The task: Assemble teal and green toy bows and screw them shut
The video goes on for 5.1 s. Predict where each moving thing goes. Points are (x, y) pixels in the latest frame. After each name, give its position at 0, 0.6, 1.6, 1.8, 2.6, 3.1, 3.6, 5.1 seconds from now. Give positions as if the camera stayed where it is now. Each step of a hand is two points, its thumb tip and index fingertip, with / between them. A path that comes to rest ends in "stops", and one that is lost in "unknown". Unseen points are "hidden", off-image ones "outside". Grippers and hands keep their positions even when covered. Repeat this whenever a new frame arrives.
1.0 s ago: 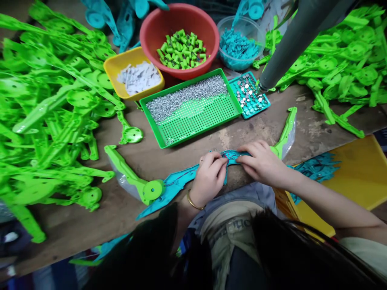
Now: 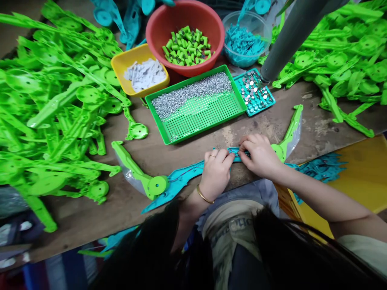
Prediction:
left hand: (230, 159)/(235, 156) (230, 161)/(235, 157) (230, 162)/(242, 152) (230, 162)/(242, 154) (231, 163)/(241, 154) (231, 161)/(240, 153) (237, 169)/(240, 159) outside
right hand: (240, 151)/(240, 153) (250, 158)/(247, 156) (251, 160)/(248, 152) (257, 159)/(256, 156) (255, 159)/(248, 153) (254, 157)/(252, 150) (260, 164)/(257, 160) (273, 144)/(266, 139)

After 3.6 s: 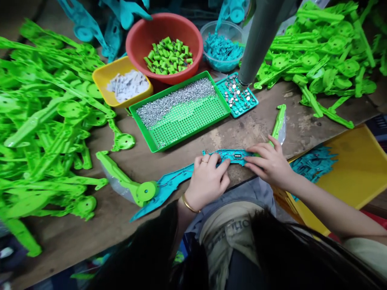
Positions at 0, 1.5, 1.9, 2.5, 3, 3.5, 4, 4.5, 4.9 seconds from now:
small green peg: hidden hidden hidden hidden hidden (87, 167) (84, 169) (126, 209) (168, 248)
left hand: (226, 172)/(229, 161) outside outside unknown
right hand: (248, 164)/(246, 161) (258, 143)/(252, 139) unknown

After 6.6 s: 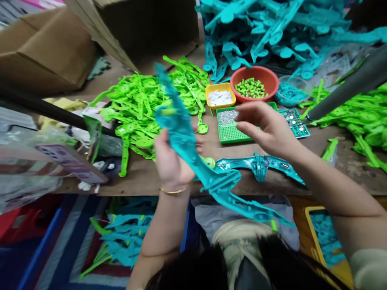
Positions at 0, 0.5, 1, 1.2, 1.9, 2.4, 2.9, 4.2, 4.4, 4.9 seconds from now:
teal bow half with green limbs: (259, 166) (259, 166) (261, 168) (264, 172) (264, 188) (264, 178) (269, 178) (302, 161) (310, 159) (314, 155)
teal bow cover shell: (220, 182) (229, 163) (259, 140) (262, 145) (264, 168) (263, 170) (263, 168) (289, 160) (290, 159) (291, 155)
small green peg: (274, 226) (279, 193) hidden hidden hidden hidden hidden hidden hidden hidden
left hand: (166, 127)/(186, 124) (139, 134)/(164, 124) (210, 171)/(199, 168) (208, 174)/(201, 167) (186, 182)/(196, 183) (185, 179)/(192, 187) (189, 180)/(192, 189) (313, 181)/(291, 170) (309, 182)/(288, 168) (322, 173)/(299, 167)
right hand: (234, 135)/(228, 123) (264, 179)/(251, 165) (294, 155)/(289, 139) (297, 159)/(291, 143) (300, 172)/(293, 153) (295, 179)/(288, 160) (294, 181)/(288, 162) (328, 157)/(325, 147) (332, 159)/(327, 153) (326, 189)/(320, 182)

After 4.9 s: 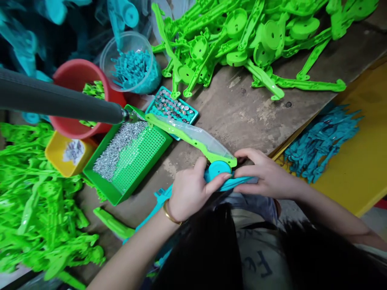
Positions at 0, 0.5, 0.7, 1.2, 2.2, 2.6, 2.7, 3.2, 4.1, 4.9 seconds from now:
teal bow half with green limbs: (166, 201) (163, 198) (161, 197) (161, 191) (176, 197) (178, 195) (179, 195) (186, 190) (190, 174) (195, 181)
teal bow cover shell: (164, 197) (162, 194) (159, 193) (160, 187) (175, 193) (176, 192) (177, 192) (185, 187) (187, 169) (192, 178)
left hand: (226, 172)/(209, 171) (226, 168)/(208, 167) (226, 168)/(207, 167) (227, 158)/(209, 159) (220, 143)/(211, 126) (219, 141)/(215, 129) (211, 145)/(211, 143) (184, 159)/(187, 160) (169, 204)/(166, 204) (180, 200)/(178, 195)
right hand: (236, 190)/(233, 180) (237, 187)/(232, 175) (236, 186)/(231, 173) (243, 159)/(240, 159) (225, 158)/(224, 145) (222, 153)/(221, 144) (223, 151)/(222, 146) (229, 146)/(229, 141) (185, 174)/(203, 175) (157, 266)/(170, 247)

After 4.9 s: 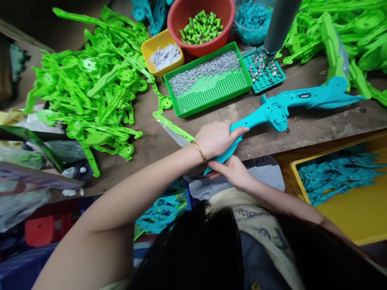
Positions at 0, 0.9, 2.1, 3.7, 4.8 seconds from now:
teal bow half with green limbs: (275, 115) (251, 122) (247, 132) (234, 127) (236, 127)
teal bow cover shell: (275, 111) (257, 117) (252, 127) (235, 127) (237, 125)
left hand: (248, 128)/(227, 134) (240, 147)/(229, 144) (250, 141)/(238, 136) (220, 128)/(212, 140) (222, 129)/(212, 138)
right hand: (210, 164)/(209, 165) (215, 175)/(214, 180) (208, 175)/(210, 181) outside/(306, 13) (262, 117)/(262, 120)

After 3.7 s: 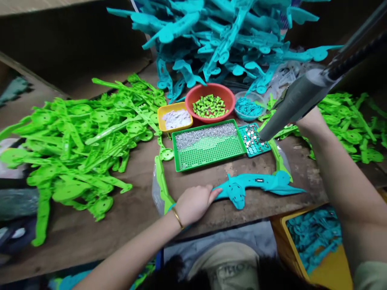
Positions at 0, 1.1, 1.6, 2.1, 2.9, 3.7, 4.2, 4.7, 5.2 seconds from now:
teal bow half with green limbs: (235, 193) (238, 194) (238, 192) (243, 195) (242, 201) (234, 195) (233, 196) stops
teal bow cover shell: (235, 190) (237, 189) (237, 188) (242, 191) (241, 197) (233, 192) (232, 193) stops
grey electric screwdriver: (296, 101) (296, 101) (296, 101) (296, 101) (264, 129) (189, 121) (155, 127) (134, 135) (138, 134)
left hand: (221, 189)/(210, 197) (222, 190)/(210, 195) (222, 192)/(208, 194) (227, 193)/(213, 195) (173, 179)/(165, 172) (165, 169)/(163, 163) (168, 168)/(166, 165) stops
right hand: (282, 112)/(283, 118) (259, 183)/(258, 184) (257, 185)/(253, 177) (244, 186)/(240, 176) (258, 121)/(272, 104) (176, 127)/(181, 115) (149, 132)/(155, 110) (130, 148)/(136, 131) (135, 145)/(139, 129)

